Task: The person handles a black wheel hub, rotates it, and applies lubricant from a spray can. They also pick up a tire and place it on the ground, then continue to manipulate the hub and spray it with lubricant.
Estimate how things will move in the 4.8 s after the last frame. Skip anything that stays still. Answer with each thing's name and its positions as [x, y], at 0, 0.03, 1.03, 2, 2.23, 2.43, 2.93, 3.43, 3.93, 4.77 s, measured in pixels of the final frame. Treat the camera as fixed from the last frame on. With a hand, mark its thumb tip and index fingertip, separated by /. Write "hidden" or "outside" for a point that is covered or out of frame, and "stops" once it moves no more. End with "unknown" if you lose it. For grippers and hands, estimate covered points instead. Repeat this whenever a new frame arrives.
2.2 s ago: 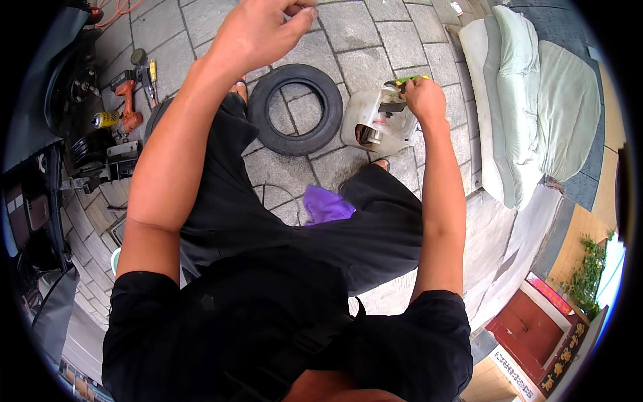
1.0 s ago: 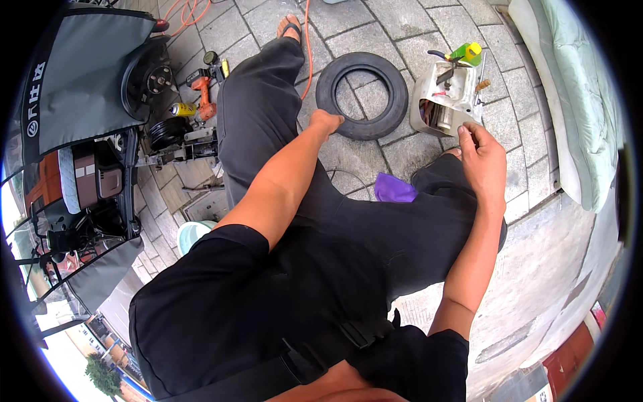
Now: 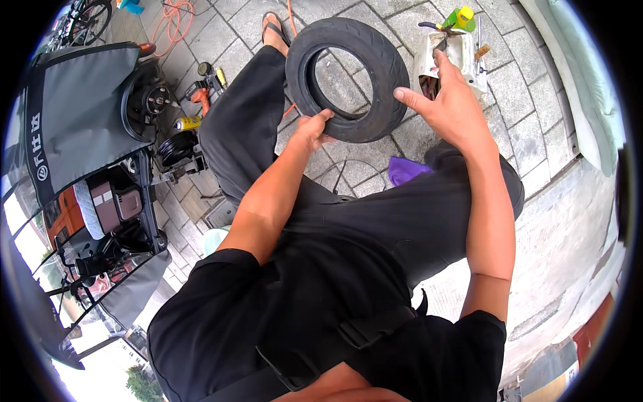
black rubber tire: [347, 79] [348, 76] [344, 89] [362, 72] [379, 76] [375, 65] [205, 44] [235, 125] [214, 153] [184, 179]
left hand: [331, 114]/[328, 118] [334, 112]/[333, 114] [344, 103]/[342, 82] [353, 104]/[351, 94] [347, 105]/[355, 97] [321, 101]/[338, 89] [194, 84]/[208, 72] [229, 137]/[234, 141] [211, 162]/[204, 171] [172, 201]/[173, 201]
right hand: [409, 91]/[437, 55] [403, 92]/[436, 51] [418, 177]/[434, 72] [442, 138]/[445, 74] [482, 88]/[457, 64] [507, 75]/[464, 51] [464, 44]/[437, 34] [440, 58]/[430, 57] [413, 56]/[410, 56] [412, 67]/[410, 66]

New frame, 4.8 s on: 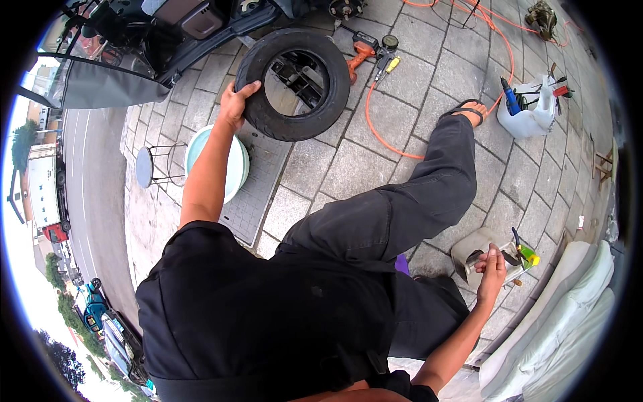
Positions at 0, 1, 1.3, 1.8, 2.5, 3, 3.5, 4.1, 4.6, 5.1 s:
grimy cut-open tool jug with green bottle: [482, 257] [482, 257] [482, 257] [482, 257] [485, 259] [479, 232] [494, 201] [499, 197] stops
left hand: [258, 83]/[251, 79] [456, 153]/[456, 141] [423, 132]/[407, 132] [478, 202]/[488, 180] [456, 207]/[461, 195] [456, 199]/[462, 188] [457, 191]/[463, 180] [465, 176]/[455, 145] [444, 156]/[425, 132] [372, 126]/[371, 130]
right hand: [494, 250]/[490, 244] [482, 251]/[481, 249] [475, 259]/[478, 257] [509, 286]/[504, 291] [504, 259]/[508, 264] [503, 231]/[507, 230] [515, 201]/[519, 203] [504, 278]/[504, 278] [506, 239]/[505, 238] [503, 213]/[505, 213]

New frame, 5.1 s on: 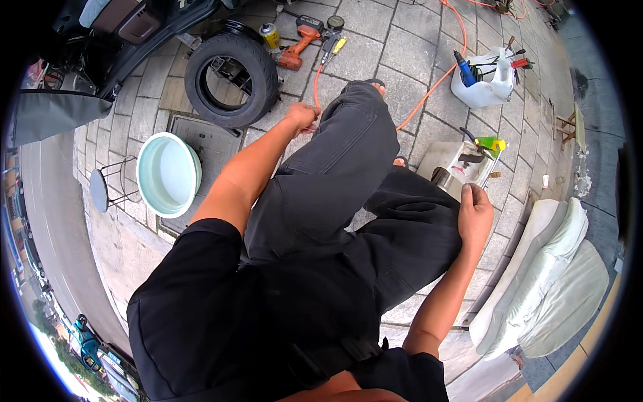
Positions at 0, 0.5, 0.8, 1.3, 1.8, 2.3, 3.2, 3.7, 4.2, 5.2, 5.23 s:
yellow-handled screwdriver: [338, 47] [338, 47] [345, 53] [464, 115] [515, 180] [543, 95] [527, 80] [525, 71] stops
left hand: [321, 111]/[320, 115] [323, 69]/[319, 60] [328, 68]/[323, 62] [420, 111]/[431, 110] [458, 154]/[476, 140] [454, 196]/[470, 187] [477, 189]/[482, 178] [508, 147]/[502, 137] [501, 97]/[507, 85] [444, 87]/[456, 74] [444, 89]/[456, 75]
right hand: [467, 186]/[469, 185] [471, 171]/[475, 171] [471, 166]/[476, 165] [463, 155]/[484, 149] [494, 164]/[490, 162] [539, 94]/[540, 101] [519, 79]/[524, 86] [484, 127]/[486, 123] [468, 126]/[469, 125] [441, 137]/[443, 135] [439, 137]/[442, 135]

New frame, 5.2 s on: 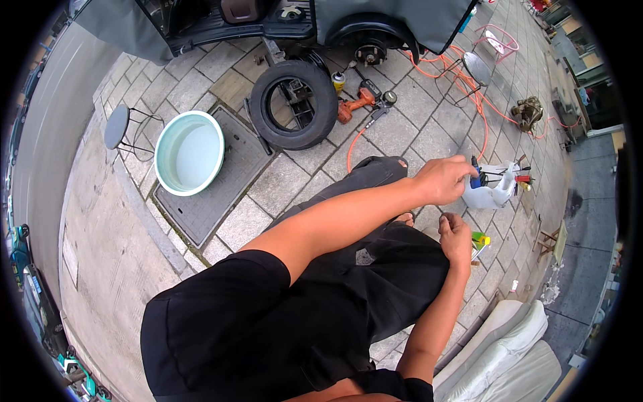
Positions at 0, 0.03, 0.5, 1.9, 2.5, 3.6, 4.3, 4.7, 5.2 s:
black metal wheel hub: [313, 60] [313, 60] [313, 60] [305, 60] [334, 22] [506, 111] [501, 108] [494, 111] [492, 108]
left hand: [463, 181]/[475, 174] [463, 183]/[475, 175] [500, 179]/[514, 166] [412, 51]/[404, 18] [429, 57]/[431, 36] [477, 84]/[484, 98] [475, 87]/[481, 102] [472, 85]/[476, 102] [471, 83]/[475, 101]
right hand: [443, 220]/[444, 220] [442, 220]/[443, 220] [438, 190]/[440, 179] [303, 72]/[320, 61] [343, 47]/[362, 29] [460, 146]/[507, 134] [462, 150]/[490, 130] [458, 146]/[485, 128] [458, 143]/[485, 122]

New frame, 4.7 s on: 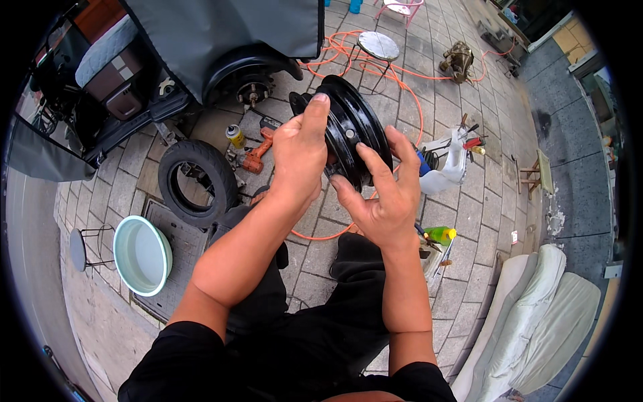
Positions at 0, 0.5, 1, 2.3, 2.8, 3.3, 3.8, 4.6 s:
black metal wheel hub: [345, 133] [341, 130] [338, 126] [342, 131] [345, 133] [343, 130] [341, 127] [332, 121]
left hand: [322, 98]/[345, 111] [321, 96]/[344, 110] [321, 100]/[342, 114] [325, 99]/[347, 114] [317, 96]/[344, 110] [322, 99]/[345, 112] [321, 98]/[344, 112] [302, 85]/[324, 104]
right hand: [342, 182]/[365, 145] [340, 178]/[360, 138] [337, 174]/[355, 133] [330, 177]/[349, 131] [336, 176]/[362, 145] [331, 175]/[348, 133] [331, 177]/[347, 137] [356, 172]/[378, 138]

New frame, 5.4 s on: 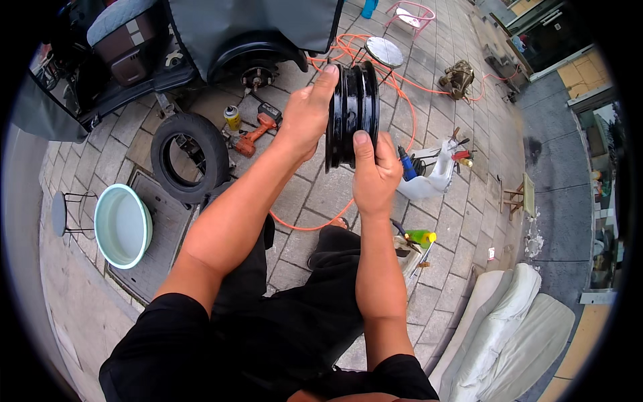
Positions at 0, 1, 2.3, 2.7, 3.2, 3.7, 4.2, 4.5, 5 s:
black metal wheel hub: [352, 115] [394, 115] [349, 133] [349, 121] [356, 116] [362, 111] [352, 110] [349, 115] [348, 115]
left hand: [330, 70]/[348, 95] [359, 104]/[361, 129] [338, 107]/[333, 125] [332, 102]/[330, 121] [334, 154]/[323, 107] [337, 149]/[329, 102] [328, 141]/[323, 100] stops
right hand: [360, 136]/[359, 129] [373, 141]/[380, 131] [379, 124]/[361, 121] [373, 131]/[351, 119] [373, 132]/[362, 130] [380, 131]/[355, 112] [375, 148]/[384, 119] [363, 155]/[371, 112] [337, 161]/[331, 131]

